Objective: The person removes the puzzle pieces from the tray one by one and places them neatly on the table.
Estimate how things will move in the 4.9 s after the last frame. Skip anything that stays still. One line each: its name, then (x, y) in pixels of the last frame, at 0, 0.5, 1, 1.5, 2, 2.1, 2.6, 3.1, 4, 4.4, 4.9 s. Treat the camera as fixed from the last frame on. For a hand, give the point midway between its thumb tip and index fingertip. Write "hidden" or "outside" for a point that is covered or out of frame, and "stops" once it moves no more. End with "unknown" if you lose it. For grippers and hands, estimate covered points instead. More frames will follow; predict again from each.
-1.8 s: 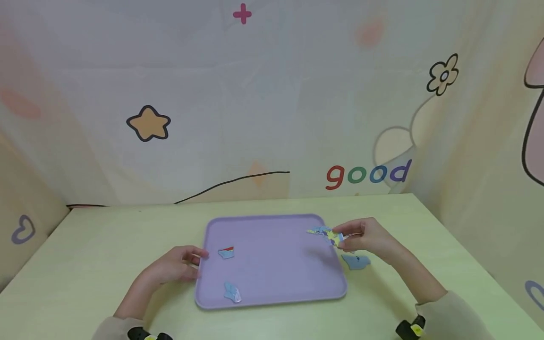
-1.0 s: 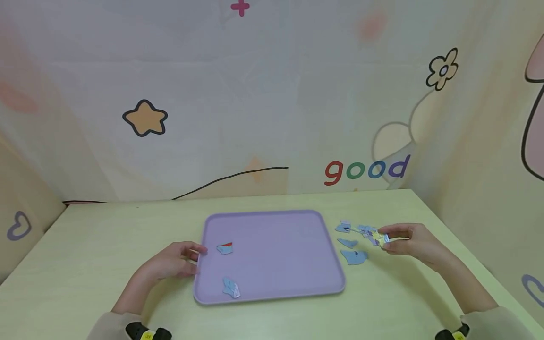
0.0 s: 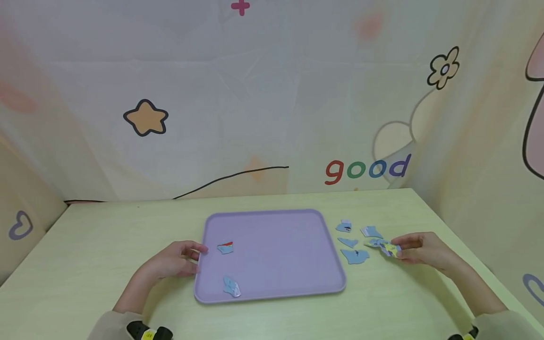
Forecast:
small light blue puzzle piece: (231, 286) (231, 286) (231, 286) (231, 286) (231, 286) (231, 286) (231, 286) (231, 286) (227, 287) (225, 289) (229, 275)
right hand: (388, 244) (391, 247) (372, 244) (339, 242) (304, 244) (296, 245) (259, 258) (239, 270) (237, 281) (236, 280) (233, 269)

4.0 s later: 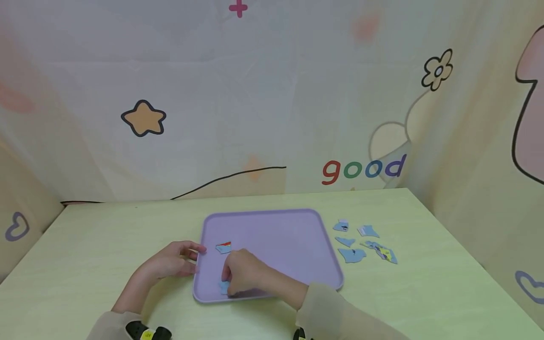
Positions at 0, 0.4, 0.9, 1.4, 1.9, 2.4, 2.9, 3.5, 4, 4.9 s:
small light blue puzzle piece: (225, 287) (223, 288) (227, 275) (243, 270) (268, 263) (303, 258) (335, 255) (354, 263) (352, 272) (354, 276)
right hand: (235, 280) (235, 279) (231, 268) (249, 267) (271, 261) (303, 254) (333, 249) (351, 258) (350, 265) (356, 264)

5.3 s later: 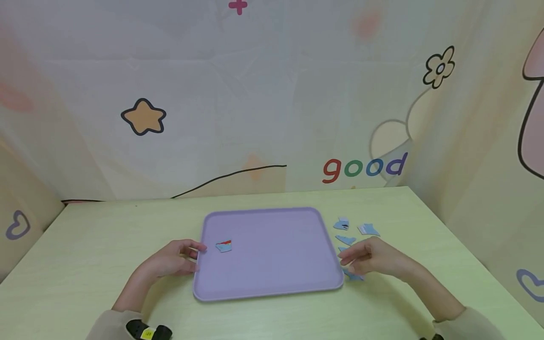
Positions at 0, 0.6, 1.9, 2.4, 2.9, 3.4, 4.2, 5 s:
blue puzzle piece with red stripe: (224, 246) (224, 246) (224, 246) (222, 246) (224, 248) (222, 248) (224, 256) (252, 251)
right hand: (343, 258) (306, 249) (229, 239) (229, 241) (231, 243) (230, 243) (232, 250) (258, 246)

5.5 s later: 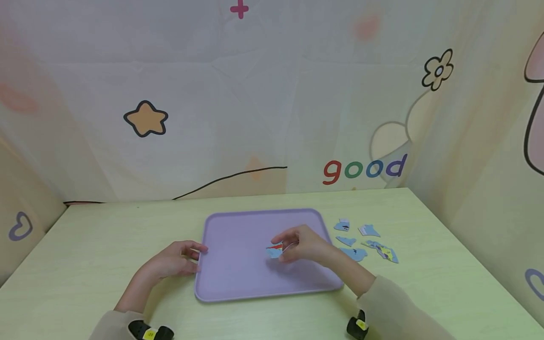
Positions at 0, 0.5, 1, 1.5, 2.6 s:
blue puzzle piece with red stripe: (275, 251) (304, 249) (331, 250) (357, 252) (376, 267)
right hand: (279, 247) (307, 243) (332, 244) (355, 246) (372, 259)

